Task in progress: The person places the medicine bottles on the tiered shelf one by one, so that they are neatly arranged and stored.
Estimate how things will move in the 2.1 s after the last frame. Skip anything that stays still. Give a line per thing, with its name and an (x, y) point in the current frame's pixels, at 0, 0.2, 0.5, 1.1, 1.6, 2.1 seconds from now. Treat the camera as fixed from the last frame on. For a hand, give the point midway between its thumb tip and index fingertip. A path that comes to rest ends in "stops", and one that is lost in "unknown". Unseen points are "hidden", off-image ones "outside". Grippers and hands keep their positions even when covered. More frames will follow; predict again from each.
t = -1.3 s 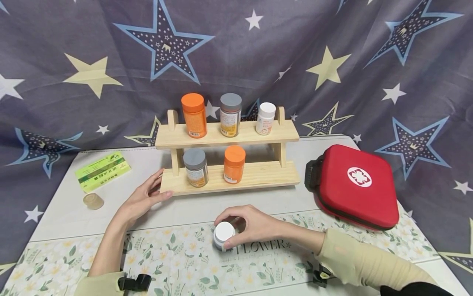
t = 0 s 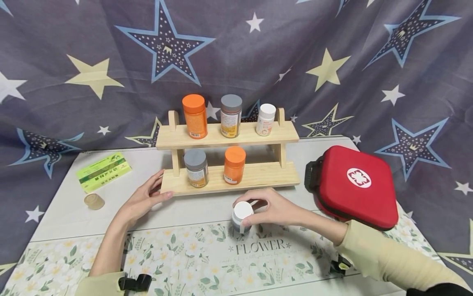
small dark blue medicine bottle with white cap: (242, 216) (247, 208) (253, 197) (263, 172) (265, 166) hidden
right hand: (233, 214) (239, 205) (244, 193) (256, 166) (259, 160) unknown

